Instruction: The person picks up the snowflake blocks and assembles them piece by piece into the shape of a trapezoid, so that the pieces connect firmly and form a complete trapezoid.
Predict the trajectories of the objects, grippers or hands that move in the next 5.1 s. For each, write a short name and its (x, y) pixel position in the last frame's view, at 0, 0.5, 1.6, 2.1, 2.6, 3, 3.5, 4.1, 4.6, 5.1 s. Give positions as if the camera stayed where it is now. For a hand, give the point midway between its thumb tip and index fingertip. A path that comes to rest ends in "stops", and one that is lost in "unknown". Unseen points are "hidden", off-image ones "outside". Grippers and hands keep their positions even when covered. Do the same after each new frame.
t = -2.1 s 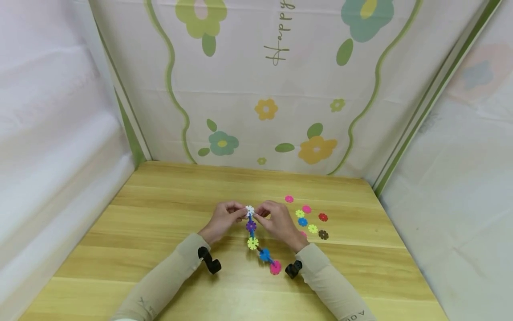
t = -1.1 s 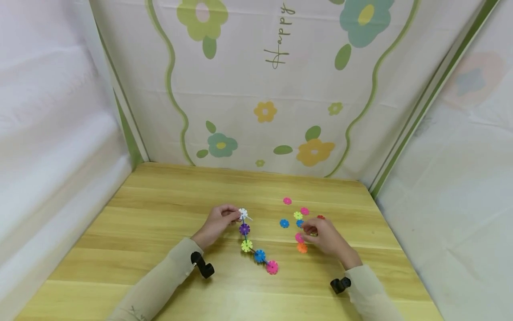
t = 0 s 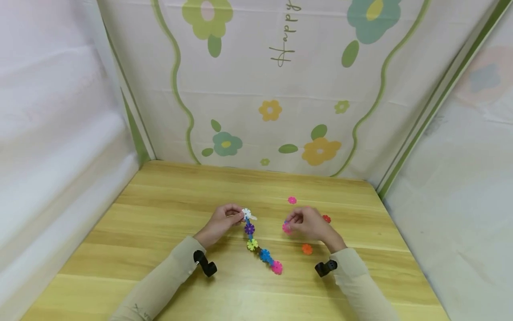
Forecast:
pink snowflake block: (286, 228) (266, 220) (257, 220) (257, 221) (257, 222) (256, 222) (257, 226) stops
left hand: (243, 216) (242, 217) (239, 220) (238, 224) (237, 226) (237, 227) (241, 221) (262, 228) stops
right hand: (288, 227) (265, 222) (255, 221) (255, 222) (254, 223) (253, 223) (255, 226) (259, 223) (286, 207) (288, 222)

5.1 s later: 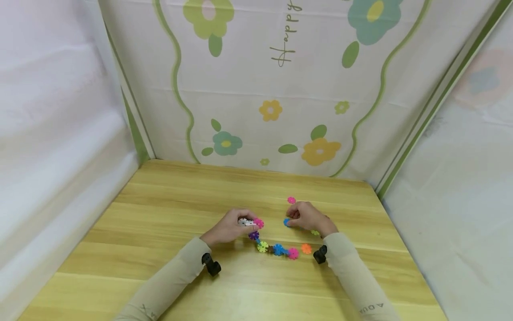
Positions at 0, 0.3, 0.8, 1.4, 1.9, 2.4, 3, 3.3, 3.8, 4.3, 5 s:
blue snowflake block: (287, 222) (288, 223) (286, 224) (271, 225) (266, 224) stops
orange snowflake block: (306, 249) (306, 249) (306, 249) (306, 249) (306, 249) (306, 249) (306, 249) (306, 249) (306, 249) (309, 246) (289, 223)
right hand: (287, 221) (289, 225) (288, 224) (272, 224) (267, 223) (266, 224) (265, 222) (272, 221) (305, 239) (308, 248) (290, 225)

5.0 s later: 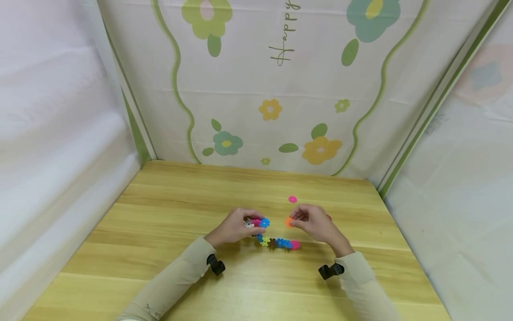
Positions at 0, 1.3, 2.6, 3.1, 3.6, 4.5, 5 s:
orange snowflake block: (289, 222) (271, 223) (270, 223) (270, 222) (270, 222) (270, 223) (267, 219)
yellow snowflake block: hidden (316, 230) (316, 230) (316, 230) (316, 230) (308, 224) (287, 218)
right hand: (290, 224) (272, 226) (271, 226) (272, 222) (309, 220) (310, 225) (288, 217)

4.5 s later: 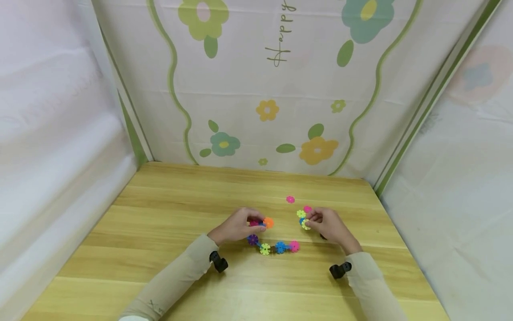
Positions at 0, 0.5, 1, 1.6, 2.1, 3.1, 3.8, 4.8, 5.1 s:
multicolored snowflake block chain: (265, 248) (260, 242) (257, 239) (258, 237) (261, 237) (267, 242) (269, 243) (268, 242) (264, 242)
orange snowflake block: (269, 223) (265, 219) (261, 217) (263, 218) (266, 219) (263, 220) (265, 220) (262, 215) (259, 216)
yellow snowflake block: (305, 224) (285, 218) (270, 216) (271, 217) (272, 220) (271, 219) (272, 219) (269, 213) (266, 213)
brown snowflake block: (324, 235) (324, 235) (324, 235) (324, 235) (324, 235) (324, 235) (324, 233) (287, 205) (276, 208)
left hand: (267, 230) (263, 226) (260, 224) (262, 224) (265, 225) (274, 224) (274, 223) (271, 217) (268, 217)
right hand: (307, 224) (286, 217) (272, 214) (272, 215) (273, 217) (323, 225) (324, 236) (288, 206) (277, 207)

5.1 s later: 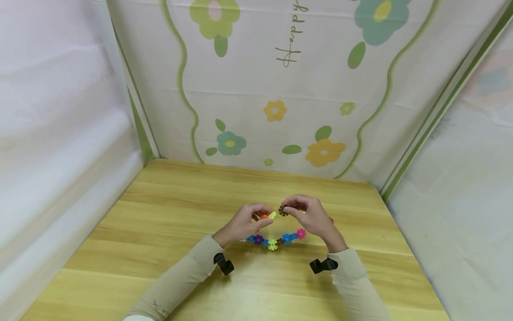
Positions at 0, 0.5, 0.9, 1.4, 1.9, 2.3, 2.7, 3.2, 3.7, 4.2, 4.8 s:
multicolored snowflake block chain: (269, 243) (271, 246) (270, 247) (267, 248) (267, 249) (267, 249) (257, 251) stops
orange snowflake block: (265, 217) (268, 219) hidden hidden hidden hidden hidden hidden hidden hidden (259, 233)
brown snowflake block: (283, 210) (281, 213) (280, 214) (277, 215) (277, 214) (276, 215) (272, 217) (273, 219) (275, 221) (276, 222) hidden
blue snowflake block: (308, 225) (308, 225) (308, 225) (308, 225) (309, 224) (301, 214) (287, 212) (282, 215) (283, 219) (283, 221) (278, 218)
right hand: (284, 209) (279, 212) (279, 210) (310, 216) (310, 226) (304, 215) (289, 213) (285, 217) (286, 221) (285, 223) (299, 216)

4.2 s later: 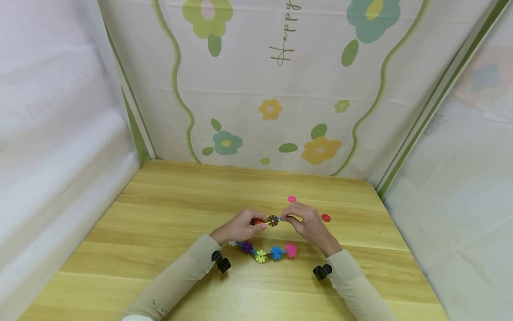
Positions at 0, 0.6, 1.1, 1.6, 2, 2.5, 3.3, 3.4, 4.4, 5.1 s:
multicolored snowflake block chain: (256, 253) (255, 253) (253, 254) (253, 254) (255, 250) (256, 250) (254, 250) (254, 250) (246, 252) (249, 253)
pink snowflake block: hidden (243, 238) (240, 239) (240, 239) (243, 238) (244, 239) (242, 241) (242, 241) (236, 243) (238, 248)
orange snowflake block: hidden (255, 231) (254, 231) (254, 230) (256, 230) (256, 230) hidden hidden (243, 228) (241, 232)
brown snowflake block: (273, 220) hidden hidden hidden hidden hidden hidden hidden (250, 215) (244, 217)
blue snowflake block: (280, 219) (275, 217) (273, 216) (272, 214) (273, 213) (274, 214) (273, 215) (271, 213) (251, 206) (246, 209)
yellow snowflake block: hidden hidden (301, 213) (296, 211) (286, 205) (281, 209) (277, 211) (276, 209) (254, 200) (247, 202)
pink snowflake block: (309, 210) (309, 210) (309, 210) hidden hidden hidden hidden hidden (307, 209) (270, 212)
left hand: (270, 227) (278, 221) (275, 219) (274, 218) (275, 216) (277, 217) (275, 218) (274, 216) (255, 208) (246, 206)
right hand: (282, 221) (295, 214) (303, 215) (298, 211) (289, 205) (282, 210) (280, 207) (287, 199) (306, 212) (269, 216)

